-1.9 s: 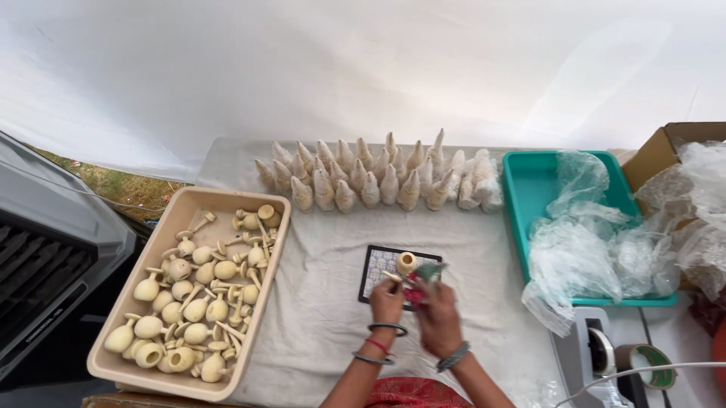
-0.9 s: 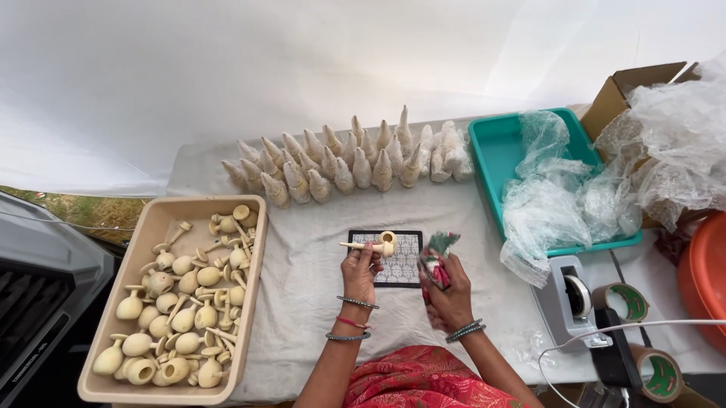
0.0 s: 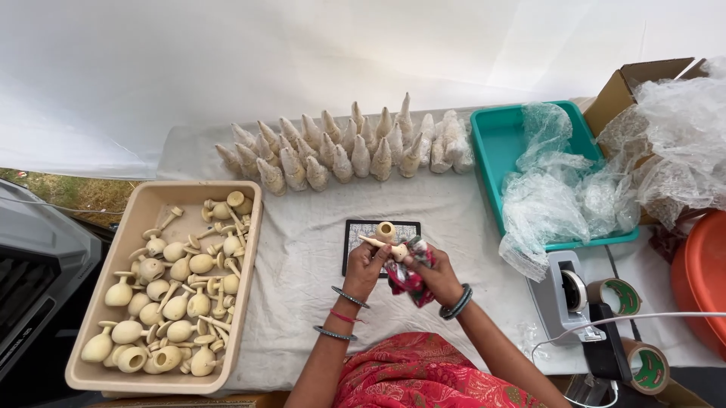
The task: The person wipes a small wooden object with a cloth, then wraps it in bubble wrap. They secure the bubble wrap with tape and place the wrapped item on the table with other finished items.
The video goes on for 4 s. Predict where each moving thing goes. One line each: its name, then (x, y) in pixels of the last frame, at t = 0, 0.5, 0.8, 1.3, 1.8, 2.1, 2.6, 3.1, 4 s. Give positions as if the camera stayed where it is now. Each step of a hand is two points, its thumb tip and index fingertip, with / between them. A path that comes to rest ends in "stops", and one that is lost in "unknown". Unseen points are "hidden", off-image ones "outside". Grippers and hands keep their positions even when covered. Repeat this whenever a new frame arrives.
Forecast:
pointed wooden lid: (385, 246) (382, 249) (393, 260) (385, 253) (417, 269) (403, 260) (411, 248) (385, 235) (384, 237)
red and green floral cloth: (411, 273) (424, 256) (412, 274) (424, 254) (428, 257) (451, 258) (452, 277) stops
left hand: (387, 246)/(391, 246) (388, 248)/(387, 246) (398, 264)/(397, 257) (391, 246)/(384, 245) (418, 270)/(415, 266) (391, 266)/(399, 268) (402, 267)/(386, 250) (398, 252)/(382, 228) (398, 250)/(384, 230)
right hand: (406, 261)/(404, 247) (412, 260)/(418, 246) (401, 275)/(402, 255) (408, 263)/(416, 239) (428, 228)/(428, 229) (439, 231)/(444, 223) (412, 248)/(411, 246) (388, 233)/(390, 228) (387, 236)/(390, 229)

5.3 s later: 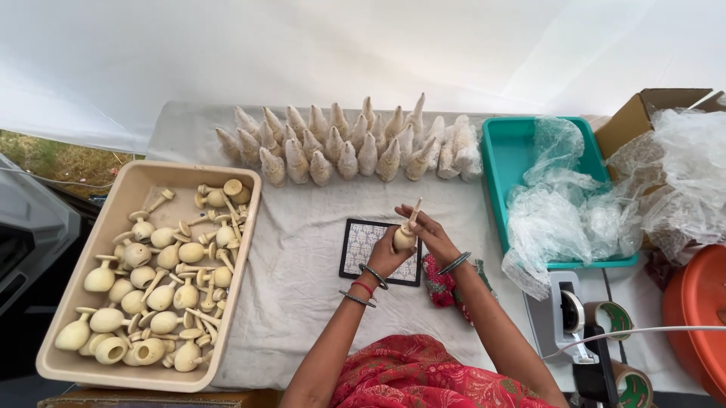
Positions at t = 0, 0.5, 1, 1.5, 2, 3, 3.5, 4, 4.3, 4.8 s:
pointed wooden lid: (413, 218) (416, 217) (411, 212) (422, 241) (430, 248) (398, 218) (387, 221) (386, 216) (397, 215) (392, 222)
round wooden goblet base: (404, 239) (406, 248) (398, 240) (407, 251) (414, 260) (387, 231) (382, 231) (380, 227) (389, 224) (392, 228)
left hand: (416, 250)/(405, 230) (424, 256)/(415, 243) (409, 241)/(391, 237) (412, 246)/(400, 238) (424, 269)/(413, 252) (367, 263)/(364, 255) (494, 407)/(504, 378) outside/(593, 375) (443, 287)/(441, 263) (395, 228)/(381, 208)
right hand: (411, 224)/(403, 207) (411, 232)/(397, 232) (413, 223)/(405, 212) (460, 198)/(446, 226) (461, 203)/(456, 236) (385, 226)/(392, 212) (379, 239)/(387, 202) (380, 225)/(384, 210) (388, 222)/(393, 209) (422, 244)/(429, 224)

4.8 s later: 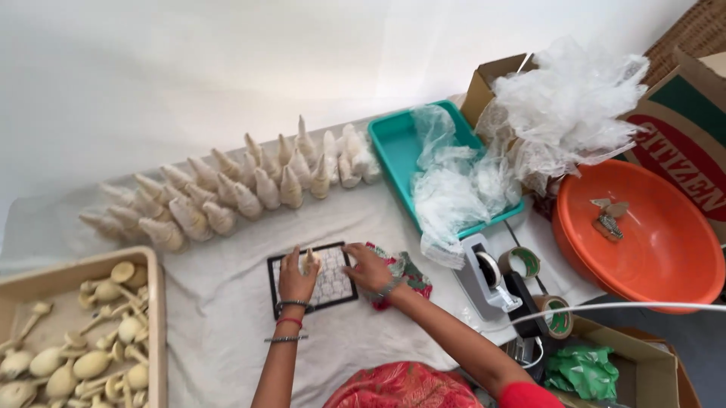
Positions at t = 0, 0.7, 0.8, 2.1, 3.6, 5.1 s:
sheet of bubble wrap: hidden (459, 216) (462, 208) (370, 205) (304, 302) (318, 311)
left hand: (316, 261)/(296, 246) (458, 252)/(442, 215) (471, 248)/(460, 212) (347, 224)/(348, 209) (260, 303)/(262, 309) (288, 290)/(288, 286)
right hand: (346, 266)/(347, 245) (492, 179)/(495, 185) (499, 176)/(499, 184) (426, 218)/(429, 202) (335, 270)/(329, 268) (318, 264)/(321, 271)

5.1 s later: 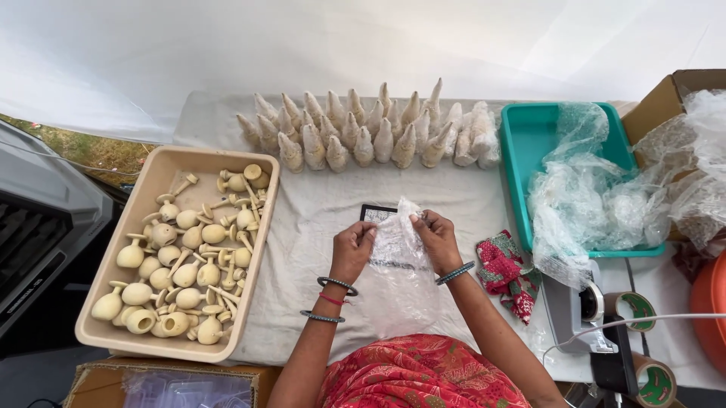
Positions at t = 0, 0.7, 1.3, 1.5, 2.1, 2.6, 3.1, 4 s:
sheet of bubble wrap: (397, 261) (401, 248) (399, 248) (398, 246) (407, 233) (396, 243) (379, 243) (373, 233)
left hand: (377, 232)/(379, 228) (371, 222)/(383, 223) (366, 208)/(370, 205) (362, 209)/(367, 207) (366, 208)/(364, 201) (355, 241)/(358, 231) (354, 236)/(359, 231) (308, 221)/(323, 224)
right hand: (412, 220)/(412, 227) (412, 235)/(408, 218) (427, 212)/(412, 210) (435, 210)/(428, 205) (454, 190)/(458, 181) (369, 282)/(365, 268) (399, 220)/(399, 213) (426, 195)/(425, 185)

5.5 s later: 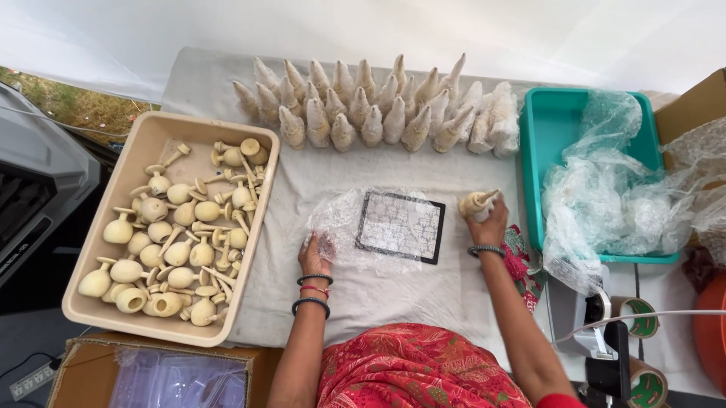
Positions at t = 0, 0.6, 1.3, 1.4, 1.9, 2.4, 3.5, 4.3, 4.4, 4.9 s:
pointed wooden lid: (485, 199) (486, 194) (486, 194) (486, 194) (486, 194) (486, 194) (486, 194) (442, 191) (425, 191) (404, 206)
round wooden goblet base: (472, 206) (471, 200) (471, 200) (471, 200) (471, 200) (471, 200) (471, 200) (440, 214) (429, 218) (413, 231)
sheet of bubble wrap: (369, 229) (376, 226) (380, 219) (381, 218) (378, 212) (374, 228) (386, 222) (375, 226) stops
left hand: (314, 236)/(312, 230) (402, 271)/(388, 223) (421, 238)/(431, 216) (424, 242)/(428, 211) (422, 249)/(420, 203) (334, 206)/(328, 197) (396, 264)/(383, 213) stops
right hand: (467, 214)/(497, 196) (431, 228)/(427, 212) (427, 241)/(440, 239) (434, 246)/(441, 243) (431, 241)/(432, 226) (408, 246)/(414, 220) (429, 231)/(440, 214) (436, 220)/(450, 201) (424, 226)/(436, 205) (408, 239)/(418, 227)

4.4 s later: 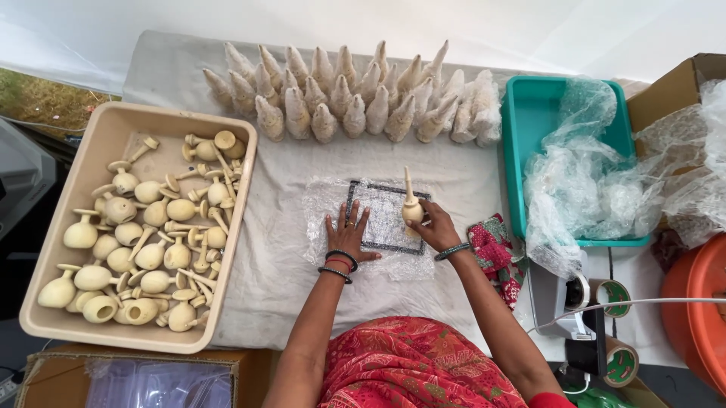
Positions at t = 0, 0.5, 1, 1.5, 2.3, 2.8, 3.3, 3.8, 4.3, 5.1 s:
pointed wooden lid: (408, 186) (387, 201) (363, 207) (358, 210) (362, 212) (358, 214) (358, 214) (362, 212) stops
round wooden goblet base: (413, 213) (397, 227) (391, 230) (391, 230) (394, 229) (393, 229) (392, 227) (394, 229) (397, 228) (387, 225)
sheet of bubble wrap: (368, 228) (368, 228) (368, 228) (368, 228) (354, 228) (355, 225) (349, 228) (341, 231) (346, 225) (335, 224)
left hand: (380, 259)/(366, 208) (381, 260)/(367, 207) (380, 243)/(388, 211) (391, 246)/(387, 215) (395, 239)/(390, 217) (396, 242)/(403, 227) (389, 238)/(406, 225) (390, 237)/(392, 237) (396, 239)/(393, 227) (374, 248)/(371, 233)
right hand: (408, 221)/(419, 200) (392, 235)/(401, 223) (389, 240)/(391, 220) (427, 251)/(444, 242) (413, 238)/(410, 222) (436, 218)/(437, 209) (406, 199)/(413, 185) (407, 222)/(398, 221) (409, 223)/(404, 211) (386, 238)/(379, 220)

